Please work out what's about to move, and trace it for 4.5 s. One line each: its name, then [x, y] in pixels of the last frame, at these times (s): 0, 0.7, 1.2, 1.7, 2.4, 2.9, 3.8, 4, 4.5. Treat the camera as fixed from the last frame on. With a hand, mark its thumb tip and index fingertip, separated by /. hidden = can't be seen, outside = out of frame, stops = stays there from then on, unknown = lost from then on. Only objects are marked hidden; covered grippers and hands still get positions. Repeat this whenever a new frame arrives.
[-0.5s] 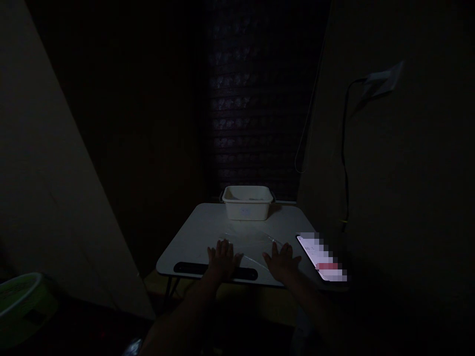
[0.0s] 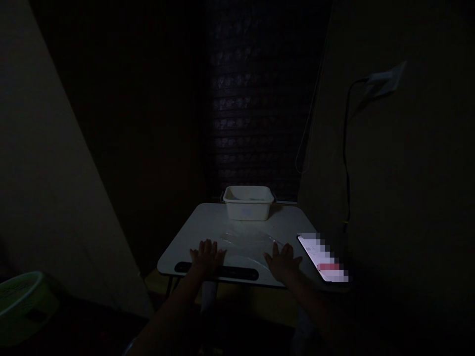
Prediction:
left hand: [220, 255]/[216, 244] [234, 261]/[231, 249] [223, 257]/[219, 246] [237, 259]/[234, 245] [229, 255]/[223, 245] [221, 251]/[212, 243] [233, 250]/[229, 239] [227, 250]/[224, 239] unknown

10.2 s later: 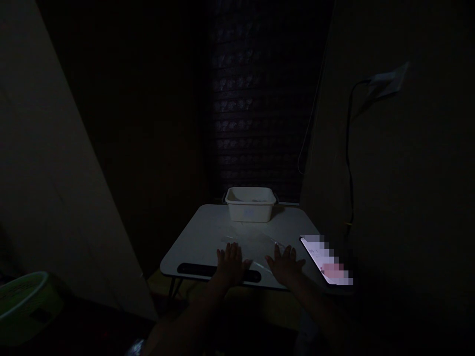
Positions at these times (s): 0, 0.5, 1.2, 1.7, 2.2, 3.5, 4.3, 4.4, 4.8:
left hand: [247, 263]/[241, 249] [245, 262]/[237, 249] [224, 260]/[222, 249] [241, 261]/[238, 247] [239, 263]/[235, 250] [250, 262]/[243, 249] [231, 259]/[227, 247] [229, 258]/[225, 247] [227, 255]/[221, 245]

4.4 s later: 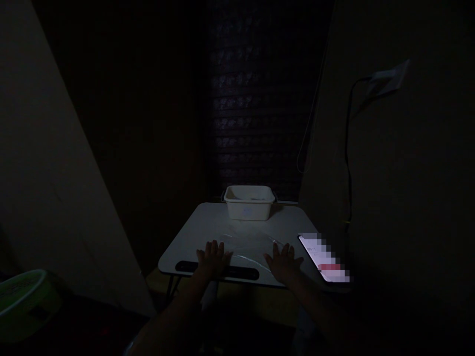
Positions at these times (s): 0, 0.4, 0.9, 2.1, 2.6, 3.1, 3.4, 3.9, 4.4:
left hand: [227, 256]/[223, 245] [226, 253]/[219, 243] [244, 259]/[237, 246] [242, 252]/[239, 240] [230, 250]/[227, 238] [220, 250]/[218, 240] [228, 249]/[227, 238] unknown

